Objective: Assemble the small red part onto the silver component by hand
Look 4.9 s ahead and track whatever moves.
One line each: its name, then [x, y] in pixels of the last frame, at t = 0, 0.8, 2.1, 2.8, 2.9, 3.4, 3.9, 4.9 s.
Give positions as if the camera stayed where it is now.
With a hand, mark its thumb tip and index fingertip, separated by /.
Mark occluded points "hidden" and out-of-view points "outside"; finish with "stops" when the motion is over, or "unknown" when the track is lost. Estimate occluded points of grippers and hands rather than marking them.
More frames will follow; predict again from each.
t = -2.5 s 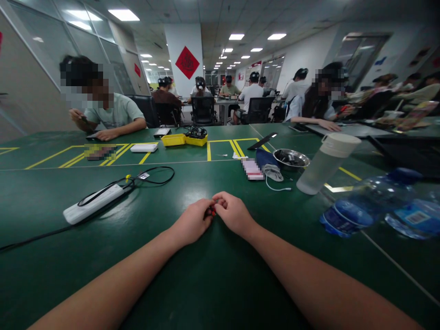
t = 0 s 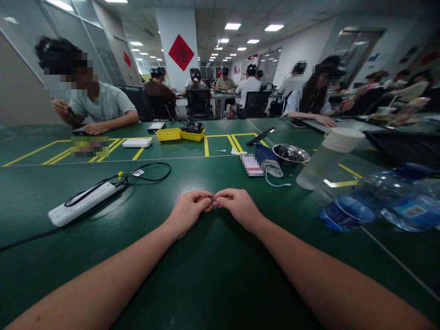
left hand: [213, 200]/[216, 197] [212, 199]/[216, 195] [215, 202]/[216, 197] [209, 194]/[213, 193] [209, 193]/[214, 193] [216, 205]/[218, 201] [207, 191]/[214, 194] [213, 202]/[216, 195]

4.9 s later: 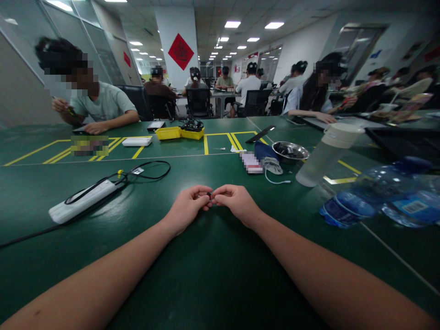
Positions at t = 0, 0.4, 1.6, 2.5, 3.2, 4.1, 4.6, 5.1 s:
left hand: [212, 198]/[215, 192] [207, 188]/[213, 191] [210, 195]/[212, 192] [206, 188]/[212, 190] [213, 200]/[215, 193] [212, 200]/[213, 193] [206, 189]/[212, 190] [200, 184]/[211, 189]
right hand: [215, 198]/[212, 196] [218, 189]/[212, 194] [216, 197]/[212, 195] [217, 193]/[213, 193] [214, 201]/[211, 197] [216, 200]/[211, 197] [217, 192]/[212, 194] [220, 185]/[213, 194]

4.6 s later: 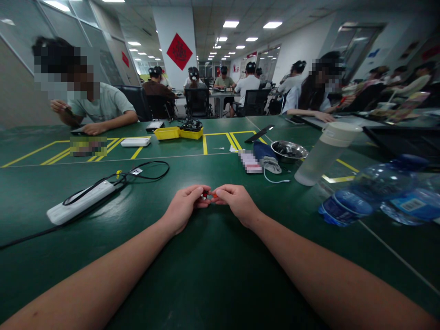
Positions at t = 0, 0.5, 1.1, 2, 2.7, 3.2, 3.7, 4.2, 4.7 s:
left hand: [205, 188]/[211, 189] [199, 184]/[210, 189] [208, 193]/[211, 190] [211, 200]/[212, 193] [209, 196]/[211, 188] [210, 199]/[211, 192] stops
right hand: [215, 191]/[211, 194] [219, 185]/[212, 193] [213, 200]/[211, 196] stops

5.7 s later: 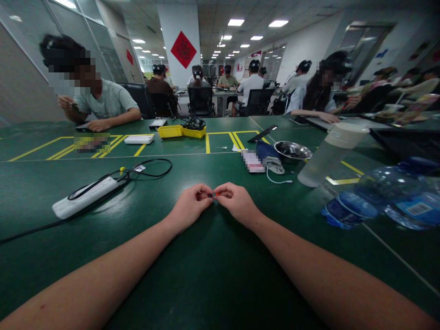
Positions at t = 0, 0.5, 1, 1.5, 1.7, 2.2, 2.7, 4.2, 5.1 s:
right hand: [217, 198]/[214, 192] [216, 199]/[214, 195] [216, 199]/[214, 197] [215, 198]/[214, 198] [216, 196]/[213, 195] [216, 194]/[217, 195] [212, 203]/[215, 203] [216, 196]/[215, 193] [214, 200]/[213, 194]

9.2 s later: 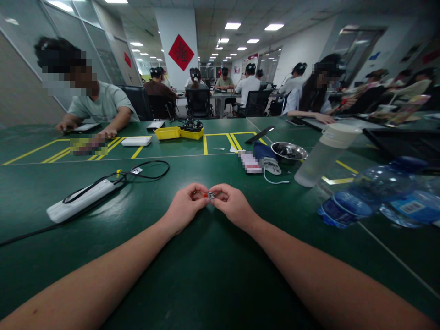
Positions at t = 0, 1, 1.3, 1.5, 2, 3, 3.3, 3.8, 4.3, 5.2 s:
right hand: [212, 201]/[209, 192] [211, 201]/[216, 197] [212, 198]/[215, 195] [211, 198]/[214, 195] [213, 199]/[212, 195] [215, 194]/[213, 190] [215, 193]/[215, 193] [211, 198]/[213, 196] [212, 197]/[211, 200] [213, 198]/[210, 196]

